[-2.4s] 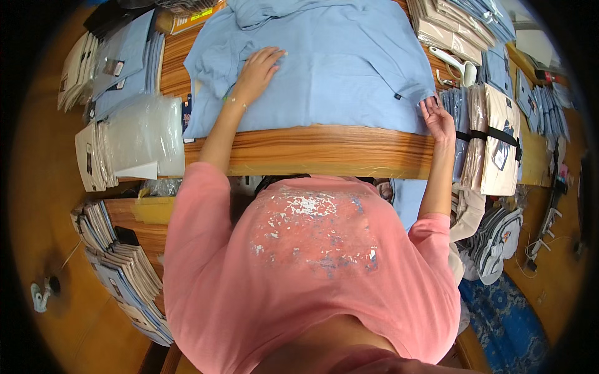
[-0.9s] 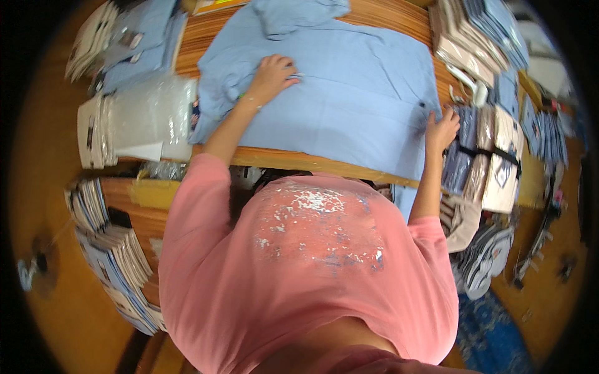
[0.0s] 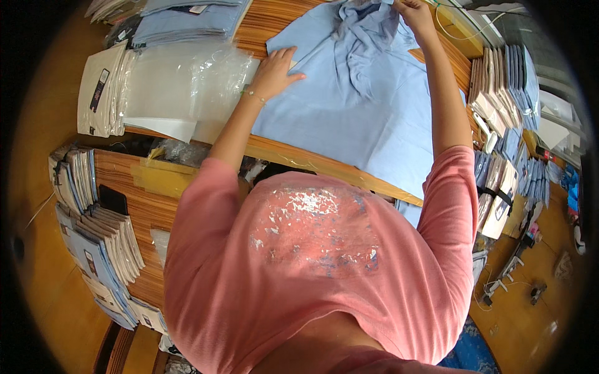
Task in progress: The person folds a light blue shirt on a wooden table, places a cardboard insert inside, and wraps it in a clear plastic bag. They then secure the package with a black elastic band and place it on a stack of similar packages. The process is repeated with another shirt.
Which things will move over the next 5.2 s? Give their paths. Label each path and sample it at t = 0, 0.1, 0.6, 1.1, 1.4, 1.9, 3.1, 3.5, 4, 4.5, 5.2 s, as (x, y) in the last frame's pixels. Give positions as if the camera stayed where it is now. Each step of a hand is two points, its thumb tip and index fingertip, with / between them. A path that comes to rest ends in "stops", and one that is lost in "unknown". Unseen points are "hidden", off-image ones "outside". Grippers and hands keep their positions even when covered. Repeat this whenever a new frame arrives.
light blue shirt: (346, 98) (346, 100) (367, 113) (376, 117) (392, 116) (381, 110) (374, 137) (375, 135) (363, 134) (350, 128) (364, 137)
left hand: (303, 71)/(298, 52) (302, 70)/(299, 55) (285, 80)/(306, 91) (251, 113)/(255, 109) (315, 41)/(309, 23) (322, 8)/(314, 6) (347, 153)/(353, 149) (372, 138)/(386, 126) (375, 147)/(389, 133) (300, 82)/(307, 72) (315, 103)/(305, 90)
right hand: outside/(393, 1) (402, 1)/(398, 4) (441, 160)/(451, 135) (412, 171)/(415, 159) (459, 113)/(460, 105) (467, 110)/(470, 106) (437, 204)/(436, 192) (455, 153)/(460, 150) (426, 115)/(428, 105) (356, 83)/(340, 73) (431, 169)/(433, 162)

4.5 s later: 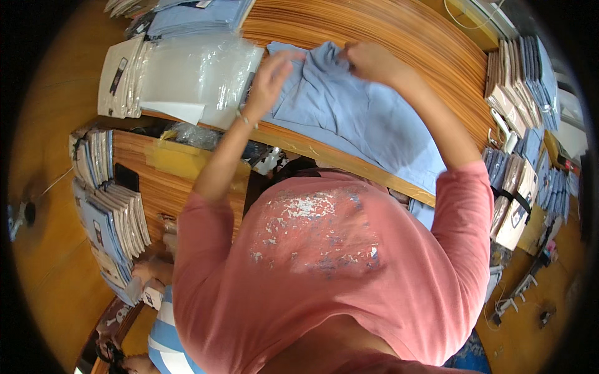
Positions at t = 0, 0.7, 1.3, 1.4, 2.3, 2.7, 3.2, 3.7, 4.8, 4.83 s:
light blue shirt: (351, 114) (370, 126) (372, 126) (373, 125) (385, 127) (396, 130) (372, 120) (362, 117) (372, 122) (372, 122)
beige cardboard insert: (285, 88) (285, 88) (285, 88) (285, 88) (285, 88) (285, 88) (285, 88) (285, 88) (364, 82) (364, 81)
left hand: (292, 64)/(301, 56) (317, 90)/(308, 78) (291, 61)/(286, 56) (289, 60)/(286, 51) (424, 149)/(432, 145) (442, 154)/(441, 147) (420, 146)/(417, 127) (417, 174)/(418, 148) (324, 99)/(322, 92) (325, 99)/(323, 92)
right hand: (356, 68)/(340, 59) (442, 163)/(445, 155) (453, 142)/(454, 137) (455, 137)/(458, 134) (457, 166)/(464, 162) (458, 168)/(465, 157) (445, 152)/(447, 140) (443, 140)/(444, 126) (397, 95)/(401, 97) (398, 92)/(400, 94)

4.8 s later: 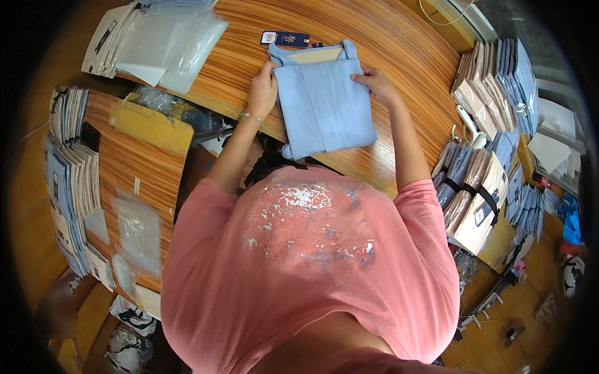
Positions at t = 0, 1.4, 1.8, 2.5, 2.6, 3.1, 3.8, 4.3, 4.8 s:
light blue shirt: (323, 103) (322, 94) (320, 92) (322, 94) (324, 93) (322, 97) (373, 83) (344, 124) (346, 121)
beige cardboard insert: (315, 57) hidden hidden hidden hidden hidden (396, 66) hidden hidden
left hand: (276, 73)/(276, 66) (279, 62)/(272, 72) (295, 125)/(283, 126) (300, 133)/(294, 135) (297, 129)/(292, 132) (291, 122)/(283, 121) (325, 54)/(333, 44) (291, 121)/(298, 116) (289, 137)/(292, 125)
right hand: (353, 75)/(357, 78) (345, 48)/(345, 45) (344, 46)/(351, 42) (368, 112)/(371, 111) (368, 118)/(368, 117) (362, 125)/(367, 121) (434, 110)/(437, 97) (364, 178)/(367, 173) (358, 172)/(366, 164)

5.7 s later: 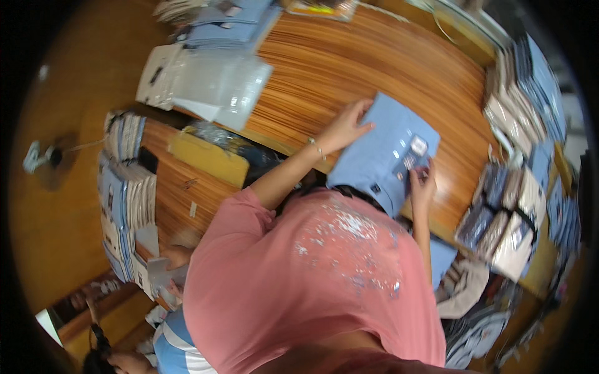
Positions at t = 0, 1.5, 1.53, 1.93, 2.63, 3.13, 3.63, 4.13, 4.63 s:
clear plastic bag: hidden (455, 115) (456, 113) (424, 91) (425, 90) (420, 76) (414, 96) (390, 131) (378, 145)
left hand: (375, 126)/(370, 104) (413, 73)/(416, 74) (413, 71)/(416, 72) (385, 88)/(395, 95) (387, 79)/(392, 83) (382, 94)/(380, 92) (368, 117)/(372, 108) (342, 160)/(345, 152) (330, 172)/(327, 169)
right hand: (412, 170)/(428, 157) (474, 137)/(471, 119) (484, 140)/(477, 119) (438, 110)/(433, 103) (441, 132)/(439, 129) (431, 129)/(433, 130) (424, 151)/(426, 154) (397, 192)/(398, 191) (390, 203)/(392, 206)

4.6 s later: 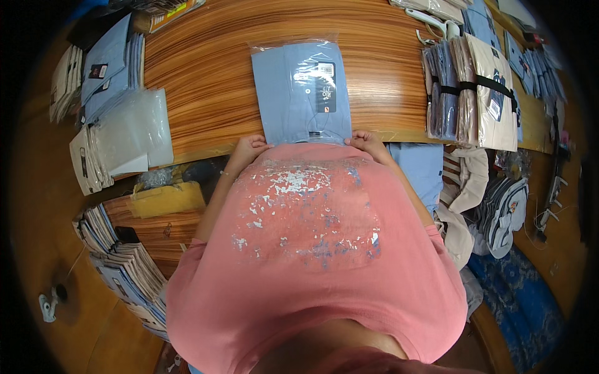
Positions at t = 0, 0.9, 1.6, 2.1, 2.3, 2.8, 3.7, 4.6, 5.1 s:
light blue shirt: (302, 94) (304, 5) (309, 40) (309, 39) (307, 38) (306, 33) (307, 49) stops
clear plastic bag: (301, 91) (305, 5) (308, 47) (308, 48) (306, 47) (305, 40) (306, 57) (307, 66) (308, 63)
left hand: (270, 142)/(268, 141) (297, 50)/(283, 34) (304, 100)/(309, 90) (307, 115)/(311, 105) (313, 113)/(313, 101) (326, 96)/(318, 80) (336, 79)/(349, 66) (332, 76)/(345, 66) (269, 97)/(277, 89)
right hand: (345, 137)/(348, 139) (349, 54)/(341, 45) (320, 90)/(313, 81) (320, 92)/(313, 88) (320, 87)/(307, 79) (319, 68)/(299, 56) (309, 106)/(307, 102) (333, 118)/(330, 110) (361, 103)/(353, 94)

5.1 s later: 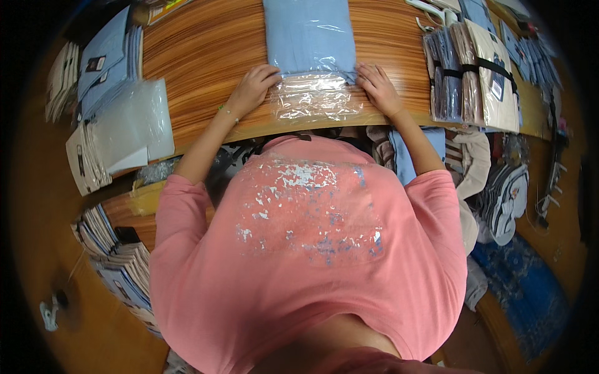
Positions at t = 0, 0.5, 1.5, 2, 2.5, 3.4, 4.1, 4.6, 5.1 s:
light blue shirt: (311, 36) (308, 33) (311, 30) (308, 28) (310, 28) (311, 29) (321, 15) (313, 33) (313, 35)
clear plastic bag: (313, 49) (309, 44) (310, 32) (308, 28) (310, 28) (311, 29) (321, 15) (313, 33) (313, 35)
left hand: (274, 83)/(282, 75) (277, 91)/(277, 82) (267, 35)/(267, 42) (274, 39)/(270, 38) (272, 49)/(268, 34) (282, 59)/(264, 37) outside outside outside
right hand: (366, 88)/(358, 79) (350, 89)/(352, 82) (355, 42)/(353, 46) (348, 44)/(351, 42) (346, 47)/(349, 35) (353, 65)/(362, 41) outside outside outside

